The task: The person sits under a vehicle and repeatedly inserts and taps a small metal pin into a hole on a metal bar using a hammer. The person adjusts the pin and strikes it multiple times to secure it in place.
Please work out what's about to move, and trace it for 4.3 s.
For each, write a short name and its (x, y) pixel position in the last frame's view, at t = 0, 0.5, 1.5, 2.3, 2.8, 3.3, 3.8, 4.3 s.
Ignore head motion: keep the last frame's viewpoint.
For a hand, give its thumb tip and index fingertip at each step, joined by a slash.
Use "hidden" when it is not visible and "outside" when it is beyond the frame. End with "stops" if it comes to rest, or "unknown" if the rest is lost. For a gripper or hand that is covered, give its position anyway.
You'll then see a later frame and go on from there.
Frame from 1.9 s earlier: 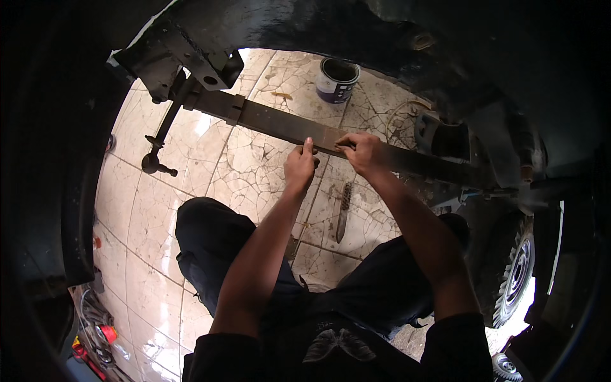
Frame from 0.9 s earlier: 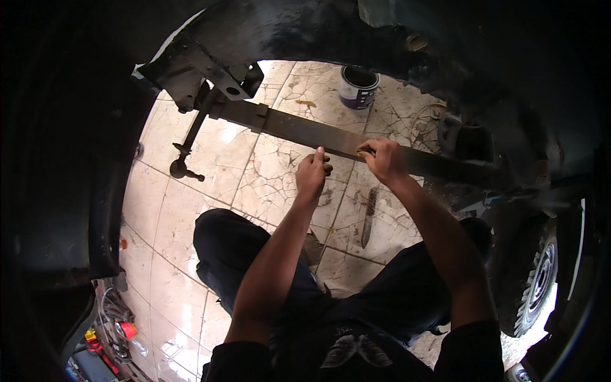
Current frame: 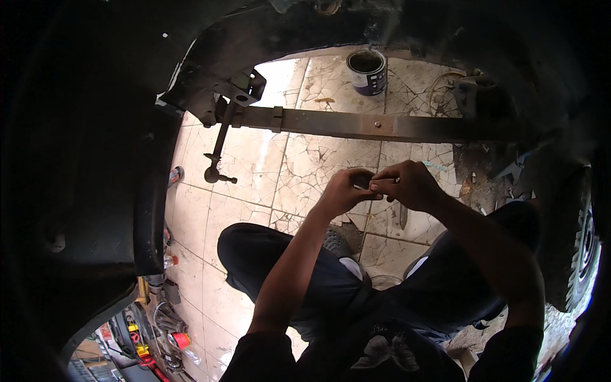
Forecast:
small folded brown sandpaper piece: (378, 182) (346, 136) (340, 109) (361, 127) (364, 124) (366, 116) (368, 126) (375, 106)
left hand: (380, 194)/(377, 183) (359, 146)/(360, 139) (325, 118)/(327, 110) (338, 128)/(353, 107) (353, 134)/(358, 111) (354, 114)/(360, 106) (356, 124)/(363, 122) (367, 118)/(372, 101)
right hand: (376, 186)/(381, 189) (351, 137)/(351, 130) (348, 117)/(339, 100) (366, 129)/(366, 125) (372, 134)/(371, 128) (370, 122)/(371, 118) (375, 140)/(366, 128) (379, 113)/(378, 106)

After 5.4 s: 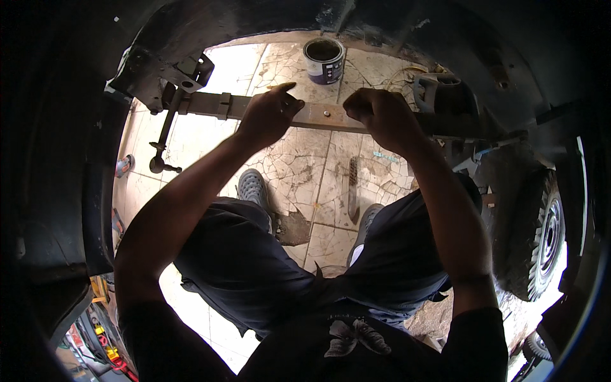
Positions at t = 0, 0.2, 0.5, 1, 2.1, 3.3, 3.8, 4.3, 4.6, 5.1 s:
left hand: (301, 104)/(297, 91) (285, 123)/(283, 119) (291, 98)/(281, 104) (288, 97)/(284, 101) (294, 97)/(288, 98) stops
right hand: (351, 108)/(349, 102) (357, 112)/(356, 105) (356, 120)/(356, 112) (353, 124)/(353, 117) (345, 112)/(347, 108) (350, 119)/(352, 115) (350, 126)/(350, 119) (351, 124)/(350, 118) (348, 111)/(348, 106) (349, 119)/(350, 114)

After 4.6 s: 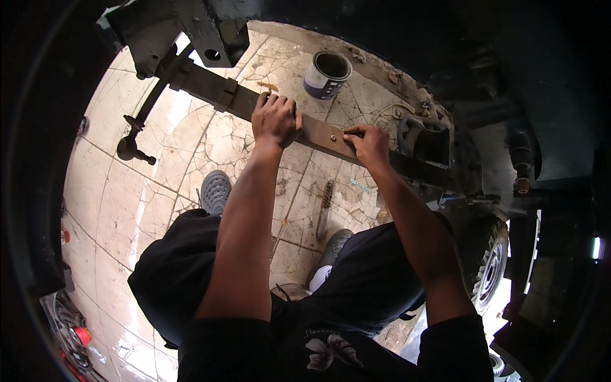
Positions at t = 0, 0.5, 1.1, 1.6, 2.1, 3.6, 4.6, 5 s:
small folded brown sandpaper piece: (350, 135) (351, 144) (355, 143) (351, 150) (342, 147) (332, 134) (338, 147) (347, 150)
right hand: (347, 137)/(347, 131) (347, 145)/(348, 140) (351, 145)/(352, 140) (348, 150)/(349, 144) (339, 149)/(340, 142) (328, 137)/(329, 128) (339, 148)/(337, 141) (345, 152)/(342, 144)

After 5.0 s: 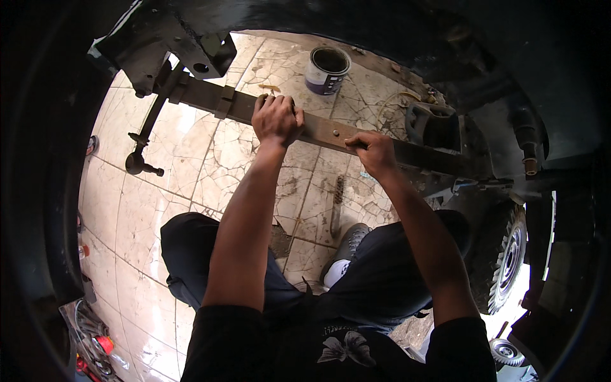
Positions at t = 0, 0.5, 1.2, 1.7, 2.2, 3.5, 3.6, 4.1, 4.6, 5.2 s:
small folded brown sandpaper piece: (352, 144) (329, 138) (359, 145) (337, 140) (349, 141) (340, 141) (358, 144) (320, 132) (351, 141) (349, 143)
right hand: (351, 146)/(347, 139) (331, 139)/(329, 134) (358, 147)/(355, 140) (338, 141)/(335, 135) (348, 145)/(345, 137) (341, 142)/(339, 136) (355, 146)/(353, 140) (321, 133)/(316, 128) (351, 144)/(346, 137) (347, 146)/(342, 139)

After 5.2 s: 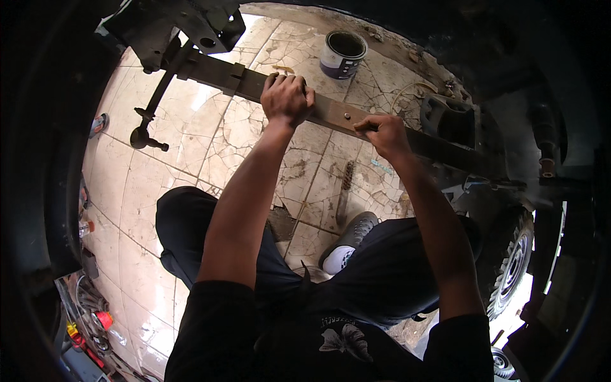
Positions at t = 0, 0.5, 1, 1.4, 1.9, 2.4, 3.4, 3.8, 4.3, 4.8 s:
small folded brown sandpaper piece: (361, 128) (331, 116) (368, 130) (335, 115) (369, 133) (334, 115) (356, 122) (357, 123) (366, 126) (334, 113)
right hand: (359, 131)/(354, 123) (332, 120)/(328, 113) (366, 133)/(364, 125) (338, 118)/(332, 113) (367, 138)/(365, 129) (338, 120)/(331, 113) (353, 126)/(352, 119) (357, 127)/(354, 120) (360, 130)/(360, 122) (332, 117)/(331, 108)

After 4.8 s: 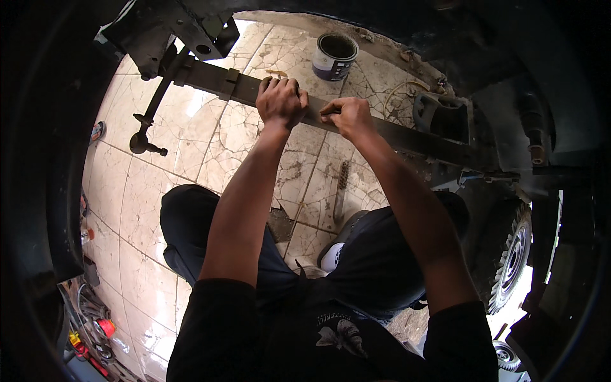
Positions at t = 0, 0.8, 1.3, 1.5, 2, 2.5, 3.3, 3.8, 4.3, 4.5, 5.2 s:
small folded brown sandpaper piece: (327, 115) (324, 116) (364, 129) (334, 121) (328, 123) (329, 102) (328, 107) (327, 116) (326, 115) (331, 100) (333, 108)
left hand: (300, 90)/(293, 89) (301, 89)/(294, 89) (300, 90)/(294, 89) (302, 90)/(295, 88) (304, 92)/(298, 90) (305, 91)/(299, 90) (311, 102)/(304, 89) (301, 121)/(299, 88) stops
right hand: (325, 118)/(323, 110) (324, 119)/(322, 112) (359, 132)/(359, 124) (334, 123)/(333, 115) (326, 125)/(325, 119) (323, 106)/(327, 100) (324, 110)/(328, 106) (322, 116)/(326, 111) (321, 114)/(325, 109) (324, 106)/(329, 102) (328, 111)/(332, 108)

